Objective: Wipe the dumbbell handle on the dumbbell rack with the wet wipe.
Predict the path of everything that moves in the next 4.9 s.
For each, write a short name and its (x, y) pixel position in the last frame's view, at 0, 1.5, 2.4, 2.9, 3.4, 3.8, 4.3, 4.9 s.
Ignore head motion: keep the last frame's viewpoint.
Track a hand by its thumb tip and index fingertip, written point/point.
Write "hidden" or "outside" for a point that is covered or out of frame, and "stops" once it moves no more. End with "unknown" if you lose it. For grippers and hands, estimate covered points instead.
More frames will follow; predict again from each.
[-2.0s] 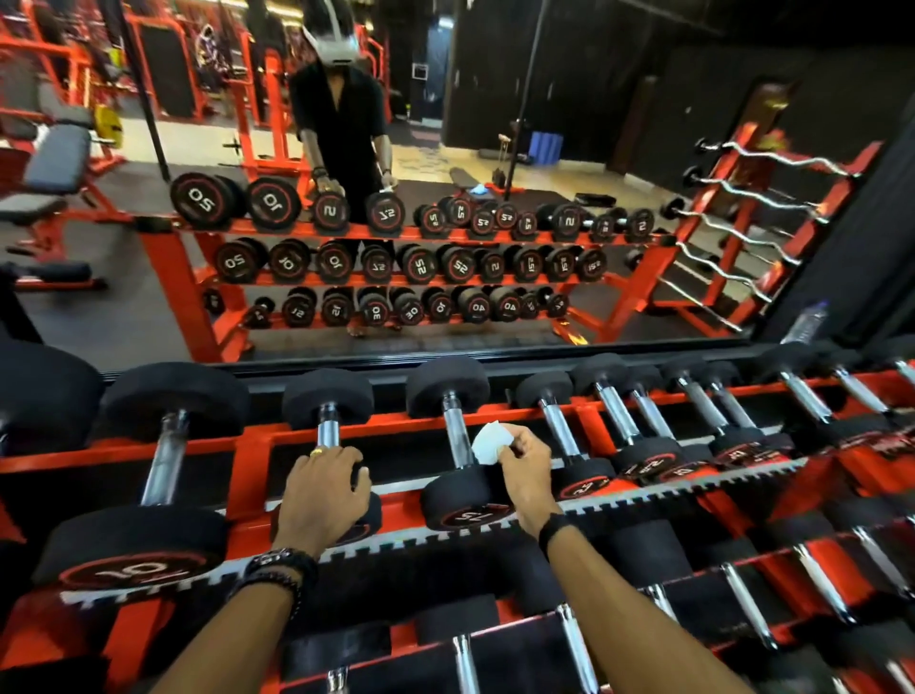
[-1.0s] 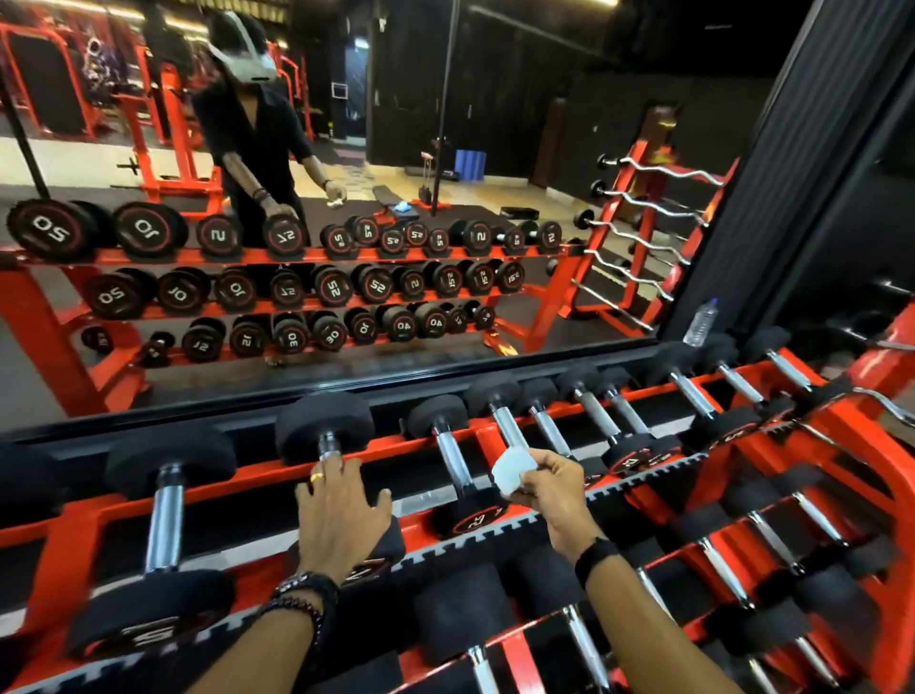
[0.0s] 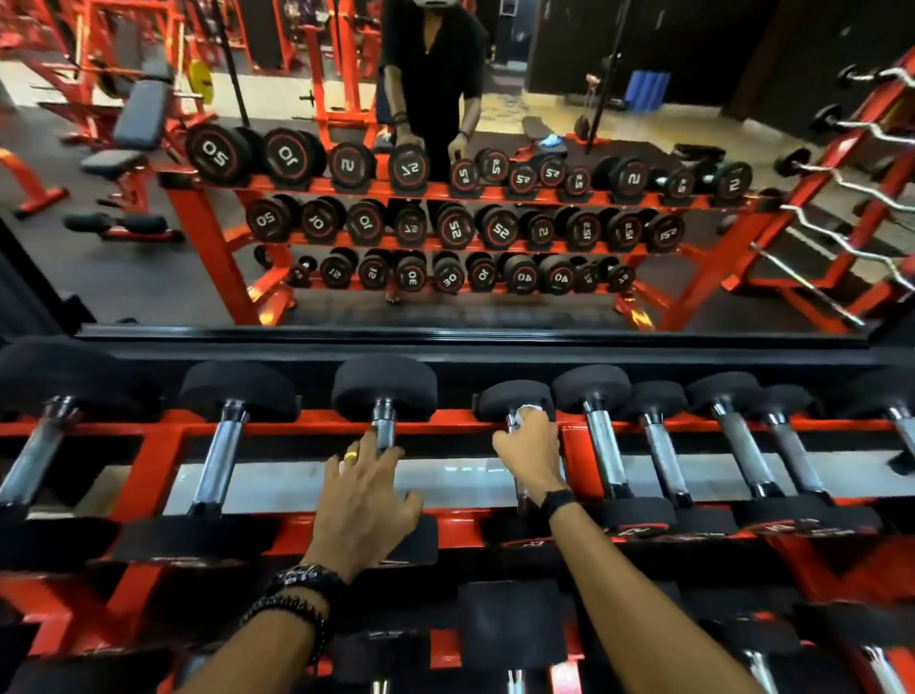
white wet wipe: (526, 415) (499, 434) (515, 428) (513, 448) (516, 425) (528, 439) (531, 441) (497, 454)
right hand: (510, 446)/(518, 438) (482, 448)/(494, 442) (522, 422)/(528, 438) (523, 457)/(516, 456) (530, 438)/(516, 444) (539, 447)/(529, 458) (534, 453)/(519, 453) (472, 435)/(485, 448)

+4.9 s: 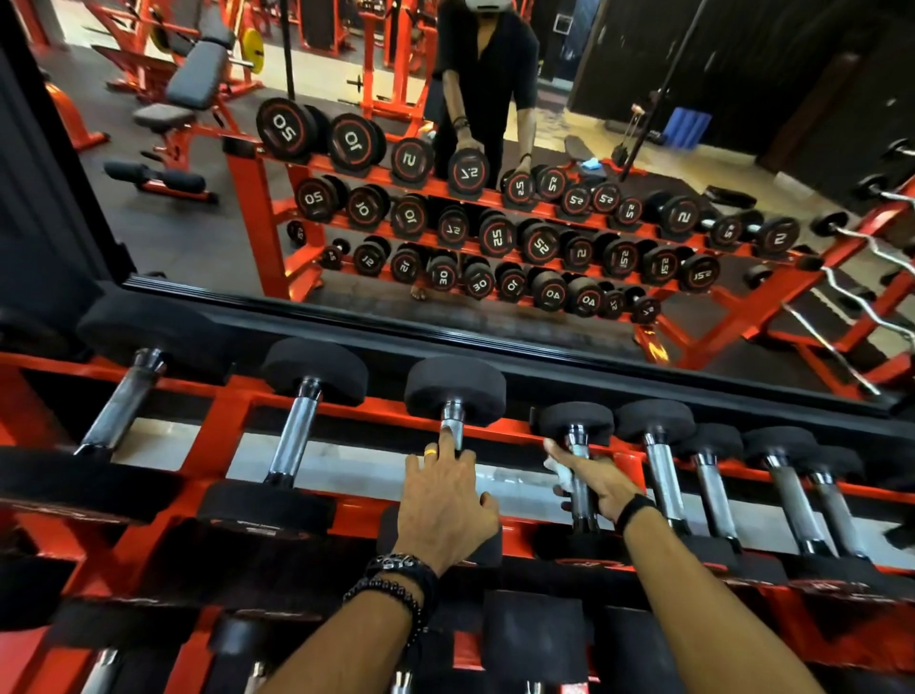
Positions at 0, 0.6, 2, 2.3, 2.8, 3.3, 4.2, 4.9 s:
white wet wipe: (559, 471) (569, 499) (593, 522) (597, 520) (597, 520) (567, 514) (588, 510) (599, 516)
right hand: (538, 448)/(544, 463) (567, 510)/(587, 478) (604, 514)/(602, 494) (579, 456)/(589, 483) (578, 432)/(576, 482) (531, 486)/(564, 495) (595, 510)/(601, 500) (590, 502)/(583, 503)

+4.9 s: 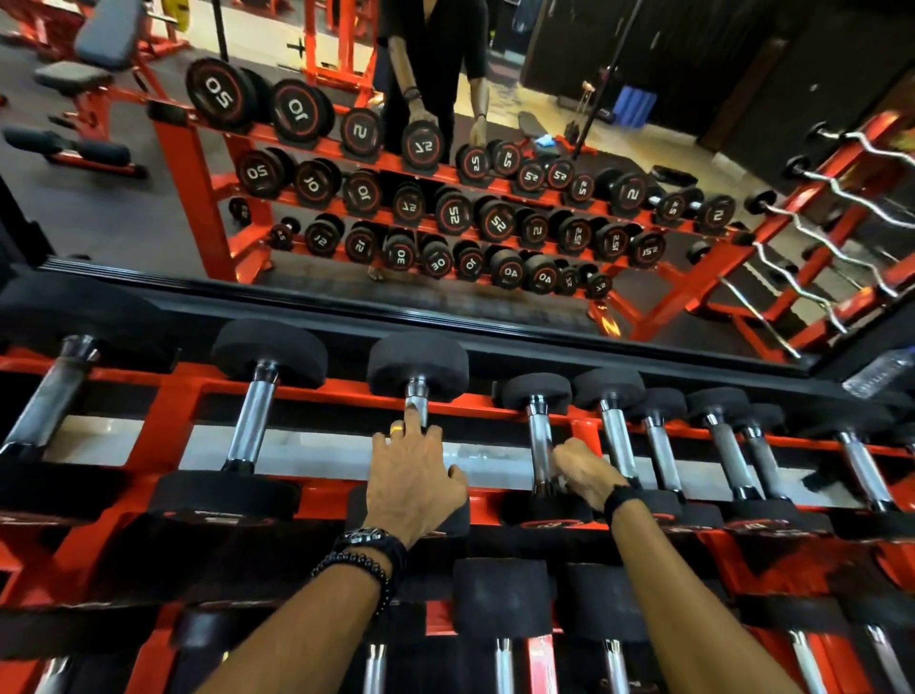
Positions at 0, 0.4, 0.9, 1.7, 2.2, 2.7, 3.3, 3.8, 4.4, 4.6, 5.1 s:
white wet wipe: (560, 479) (552, 480) (548, 468) (543, 471) (544, 468) (709, 498) (744, 492) (748, 484) (702, 491) (703, 486) (693, 455)
left hand: (455, 463)/(433, 442) (454, 462)/(432, 439) (455, 463)/(434, 435) (445, 459)/(426, 431) (437, 464)/(421, 441) (492, 520)/(451, 494) (571, 582)/(531, 519) (599, 570)/(564, 490) (588, 563)/(574, 478) (596, 553)/(571, 480) (569, 463)/(556, 458)
right hand: (552, 467)/(545, 468) (556, 464)/(554, 470) (555, 473)/(549, 481) (553, 465)/(546, 460) (558, 457)/(547, 454) (730, 474)/(710, 496) (751, 505)/(749, 479) (754, 492)/(756, 475) (708, 493)/(710, 480) (712, 486)/(706, 473) (701, 454)/(696, 444)

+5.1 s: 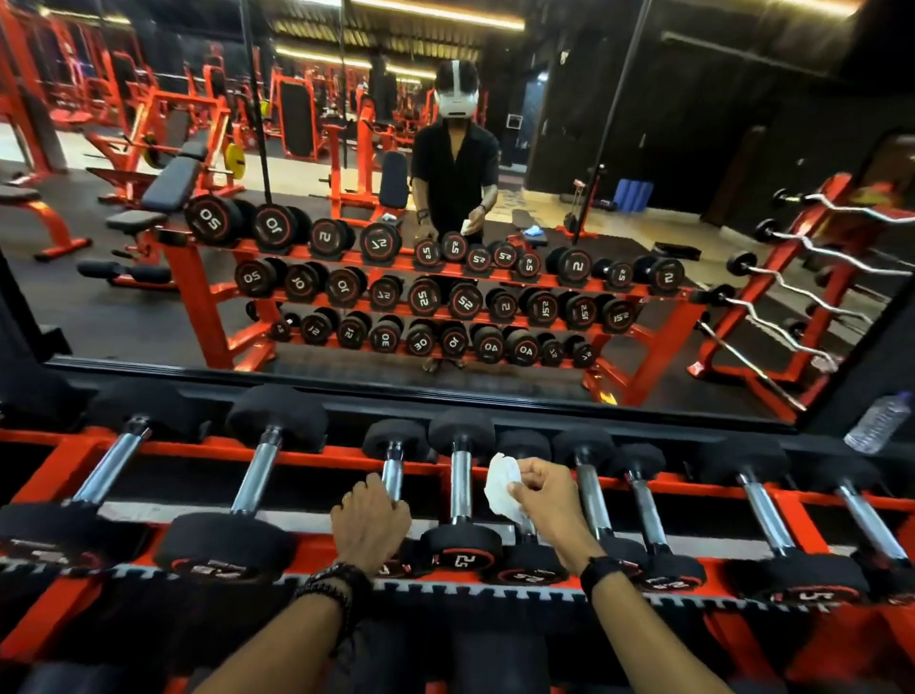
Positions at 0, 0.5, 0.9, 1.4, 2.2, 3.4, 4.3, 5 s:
white wet wipe: (503, 486) (465, 479) (471, 504) (473, 507) (454, 505) (452, 459) (455, 478) (464, 448)
right hand: (514, 487)/(503, 475) (454, 455)/(458, 489) (451, 436)/(458, 481) (447, 440)/(460, 473) (435, 528)/(460, 510) (462, 456)/(457, 449) (455, 489)/(458, 485) (458, 462)/(463, 461)

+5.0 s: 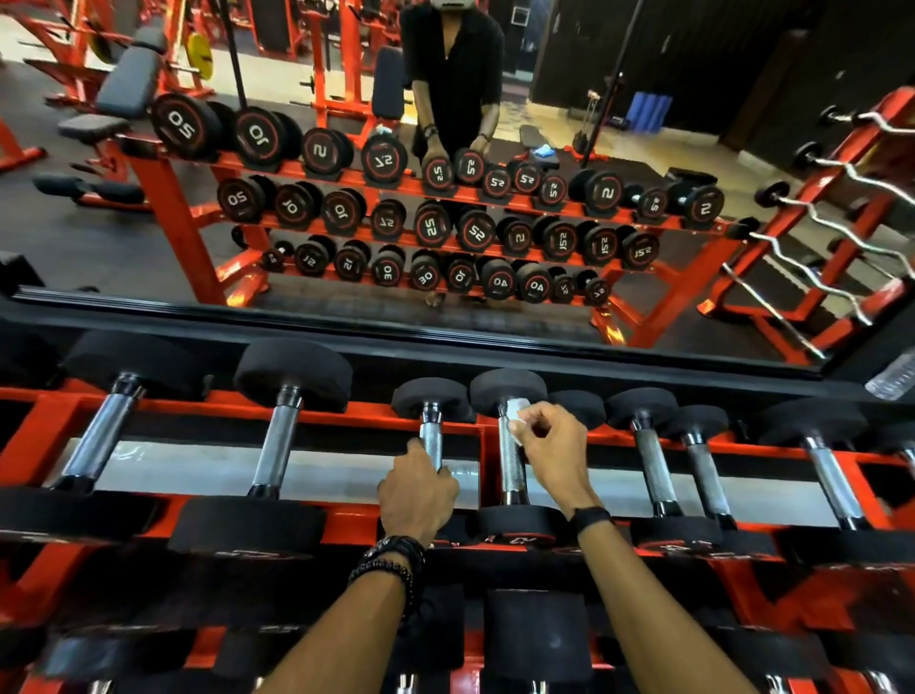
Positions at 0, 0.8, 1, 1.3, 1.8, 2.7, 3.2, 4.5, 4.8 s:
white wet wipe: (516, 414) (516, 420) (522, 449) (523, 420) (493, 436) (496, 456) (509, 437) (525, 437) (523, 408)
right hand: (509, 429)/(516, 428) (513, 427)/(514, 425) (520, 458)/(520, 456) (521, 423)/(515, 420) (524, 425)/(507, 430) (479, 455)/(486, 457) (517, 439)/(519, 437) (531, 441)/(513, 434) (505, 440)/(505, 436)

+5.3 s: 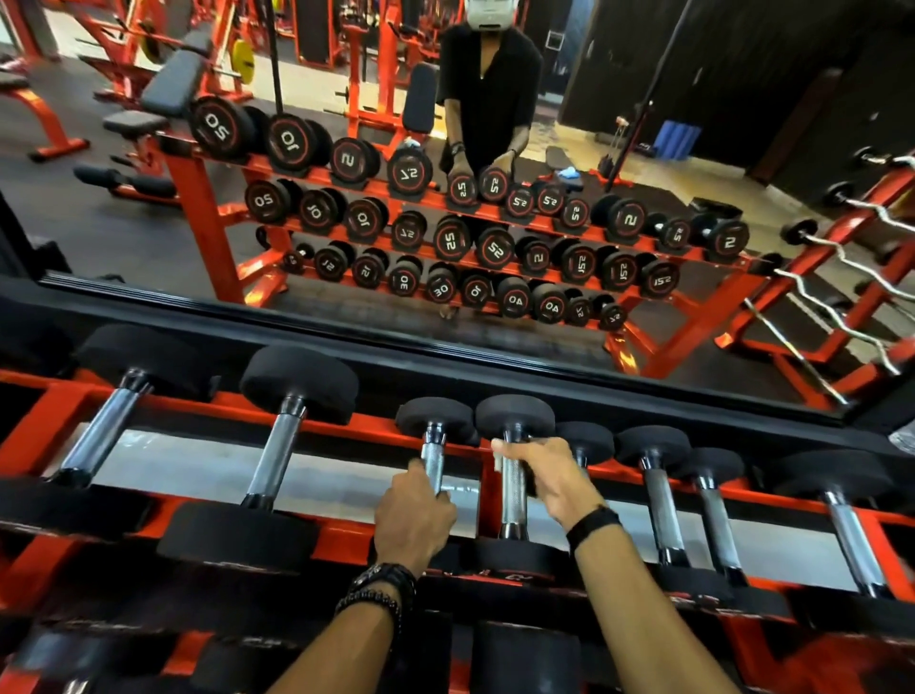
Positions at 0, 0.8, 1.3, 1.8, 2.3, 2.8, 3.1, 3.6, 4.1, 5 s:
white wet wipe: (497, 451) (499, 443) (535, 448) (530, 438) (532, 459) (605, 520) (663, 537) (619, 506) hidden hidden
left hand: (445, 489)/(433, 478) (448, 488)/(433, 475) (446, 487)/(430, 472) (445, 488)/(431, 473) (444, 489)/(428, 479) (486, 499)/(464, 477) (553, 491)/(521, 465) (522, 499)/(525, 479) (522, 495)/(523, 475) (522, 501)/(519, 472)
right hand: (487, 448)/(498, 449) (499, 429)/(521, 467) (541, 460)/(534, 453) (492, 448)/(500, 447) (542, 480)/(545, 487) (619, 517)/(616, 514) (654, 529)/(664, 544) (620, 522)/(615, 524) (596, 465)/(573, 497) (598, 456)/(574, 484)

